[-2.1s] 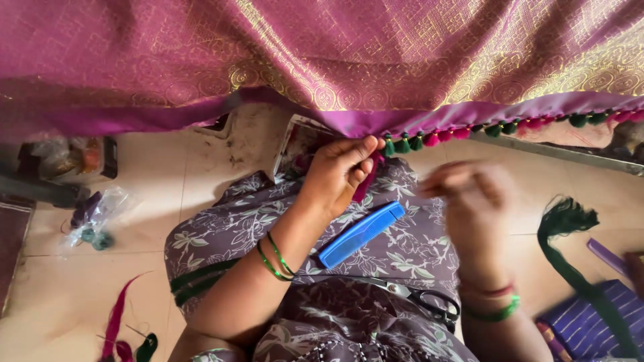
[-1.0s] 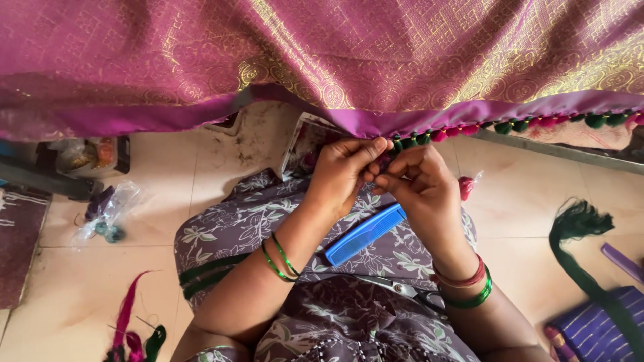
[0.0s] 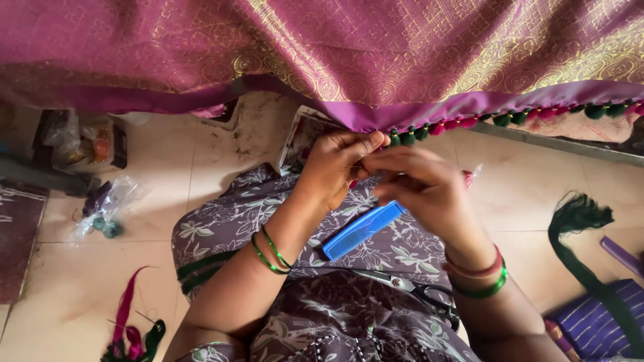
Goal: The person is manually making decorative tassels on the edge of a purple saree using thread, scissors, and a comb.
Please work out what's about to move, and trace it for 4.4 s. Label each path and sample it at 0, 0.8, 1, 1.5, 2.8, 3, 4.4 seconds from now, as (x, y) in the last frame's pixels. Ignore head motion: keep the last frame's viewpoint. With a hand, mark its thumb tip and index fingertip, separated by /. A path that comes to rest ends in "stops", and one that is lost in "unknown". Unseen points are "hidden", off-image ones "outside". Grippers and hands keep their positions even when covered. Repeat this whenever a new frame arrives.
pink silk thread bundle: (354, 181) (371, 152) (351, 177) (357, 175) (338, 151) stops
left hand: (375, 137)/(383, 142) (372, 132)/(379, 138) (372, 134)/(378, 140) (383, 152)/(381, 157) (351, 117)/(355, 113) (350, 113)/(354, 110) (350, 112)/(349, 105)
right hand: (382, 186)/(376, 160) (368, 185)/(381, 158) (370, 187)/(377, 173) (399, 124)/(394, 117) (373, 117)/(373, 108) (379, 125)/(373, 117) (360, 105)/(359, 104)

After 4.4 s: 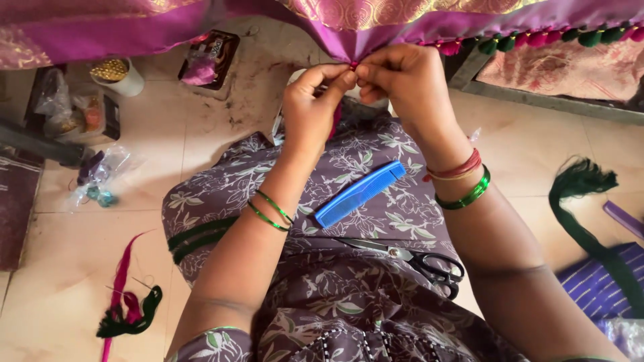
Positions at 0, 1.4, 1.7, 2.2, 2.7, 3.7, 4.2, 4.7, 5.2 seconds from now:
pink silk thread bundle: (336, 119) (347, 108) (344, 104) (339, 92) hidden hidden (365, 122) (366, 104) (366, 85)
thin gold thread: hidden hidden (342, 73) (356, 79) (371, 86) (374, 81) (376, 79) (358, 81) (368, 76)
left hand: (351, 76)/(350, 68) (352, 69)/(348, 66) (335, 75)/(330, 73) (359, 81)/(354, 82) (370, 86)/(366, 79) (356, 73)/(350, 68) (371, 87)/(364, 90) (361, 85)/(359, 85) (367, 101)/(364, 99)
right hand: (362, 68)/(361, 67) (363, 67)/(363, 72) (360, 67)/(362, 72) (360, 66)/(362, 70) (386, 91)/(385, 83) (369, 76)/(365, 65) (388, 57)/(392, 60) (392, 73)/(393, 71) (384, 42)/(390, 47)

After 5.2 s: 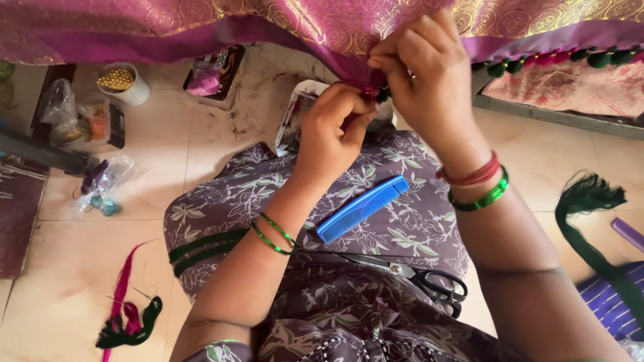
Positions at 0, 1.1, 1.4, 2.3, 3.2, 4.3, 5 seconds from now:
purple saree with gold pattern: (332, 25) (341, 24) (344, 19) (344, 27) stops
black-handled scissors: (408, 271) (408, 271) (408, 271) (408, 271) (408, 271) (408, 271) (406, 287)
pink silk thread bundle: (366, 99) (352, 137) (357, 128) hidden hidden (353, 132) (352, 128)
thin gold thread: (367, 89) (368, 95) (363, 98) (364, 103) hidden (367, 102) (358, 103)
left hand: (367, 113)/(364, 112) (351, 101)/(353, 88) (349, 92)/(343, 98) (374, 106)/(371, 97) (373, 100)/(363, 91) (344, 98)/(339, 104) (351, 106)/(345, 112)
right hand: (383, 58)/(389, 62) (381, 101)/(382, 96) (384, 99)/(373, 98) (389, 94)/(391, 87) (387, 97)/(384, 85) (393, 111)/(400, 108) (415, 276)/(407, 262)

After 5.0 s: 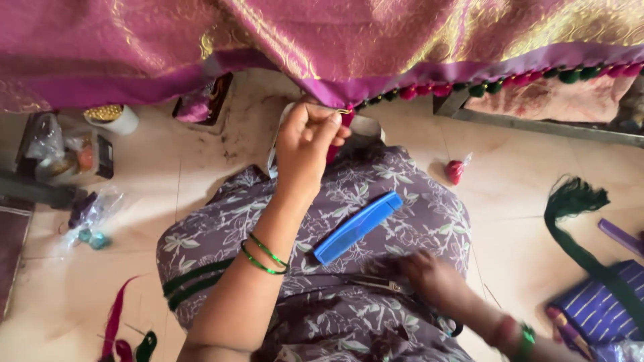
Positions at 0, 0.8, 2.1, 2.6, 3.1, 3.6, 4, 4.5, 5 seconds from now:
purple saree with gold pattern: (324, 40) (312, 35) (305, 14) (298, 19) (326, 2) stops
black-handled scissors: (402, 289) (444, 263) (430, 119) (413, 107) (440, 173) (409, 258) stops
pink silk thread bundle: (338, 136) (333, 133) (337, 125) (339, 125) (323, 153) (301, 209) (312, 186) (392, 122) (290, 184)
thin gold thread: (343, 112) (340, 96) (340, 100) hidden hidden hidden hidden hidden hidden
left hand: (336, 115)/(331, 120) (331, 102)/(328, 102) (339, 103)/(344, 101) (341, 107)/(347, 106) (321, 148)/(329, 155) (314, 235)/(323, 238) (263, 165)/(275, 165) (311, 148)/(311, 142) (346, 178)/(356, 142)
right hand: (412, 277)/(403, 264) (460, 291)/(443, 272) (449, 163)/(465, 132) (444, 151)/(443, 109) (448, 196)/(443, 176) (355, 218)/(328, 200) (354, 202)/(349, 194) (405, 124)/(398, 109) (346, 173)/(340, 163)

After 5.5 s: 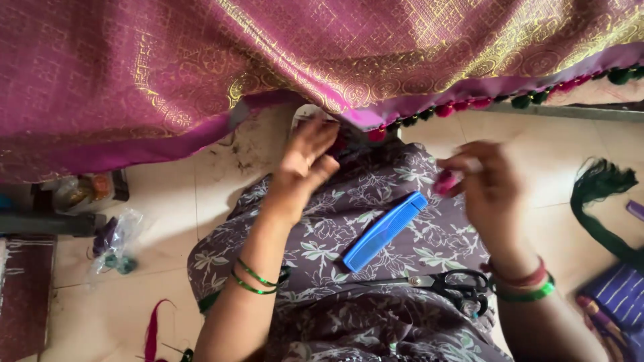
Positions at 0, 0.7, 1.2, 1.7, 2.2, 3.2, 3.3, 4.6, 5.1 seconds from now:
purple saree with gold pattern: (340, 56) (340, 56) (340, 56) (340, 56) (338, 66) (329, 88) (332, 89) (316, 88) (307, 88)
black-handled scissors: (429, 283) (429, 283) (429, 283) (429, 283) (429, 283) (429, 283) (429, 283) (425, 286) (507, 237)
pink silk thread bundle: (445, 182) (427, 185) (414, 187) (379, 185) (386, 159) (360, 181) (366, 184) (439, 214) (439, 214)
left hand: (337, 159)/(327, 125) (357, 200)/(369, 169) (346, 209)/(333, 169) (332, 199)/(331, 187) (344, 109)/(363, 114) (363, 155)/(369, 152) (366, 154)/(375, 159) (367, 119)/(372, 126) (366, 125)/(371, 122)
right hand: (468, 164)/(467, 152) (351, 204)/(352, 195) (452, 151)/(451, 141) (478, 121)/(477, 121) (402, 165)/(403, 161) (385, 153)/(382, 155) (378, 160)/(373, 165) (463, 321)/(446, 297) (517, 269)/(511, 254)

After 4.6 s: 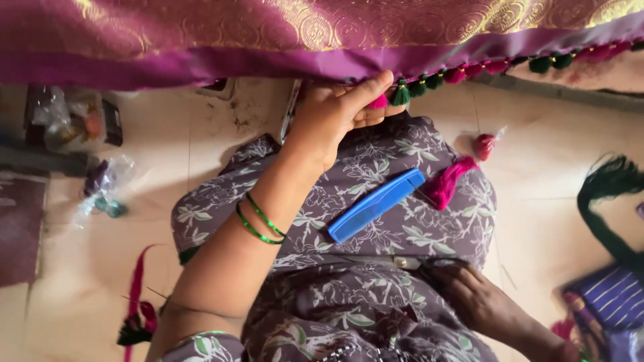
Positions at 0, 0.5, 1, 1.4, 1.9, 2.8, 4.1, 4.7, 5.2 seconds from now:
purple saree with gold pattern: (330, 35) (321, 35) (318, 35) (325, 30) (325, 29) (323, 28) (325, 32) (329, 28) (337, 22)
black-handled scissors: (417, 264) (507, 223) (497, 123) (503, 122) (500, 125) (498, 123) (503, 124) (453, 230) (417, 271)
left hand: (381, 77)/(385, 87) (380, 84)/(384, 84) (379, 100)/(378, 100) (381, 94)/(382, 99) (378, 97)/(378, 98) (376, 95)/(375, 96) (377, 98)/(376, 96) (382, 81)/(374, 88) (378, 130)/(381, 128)
right hand: (450, 300)/(437, 276) (512, 255)/(508, 240) (539, 175)/(549, 146) (543, 173)/(548, 139) (536, 178)/(541, 141) (527, 179)/(531, 138) (527, 183)/(534, 139) (475, 263)/(465, 236) (413, 209)/(404, 199)

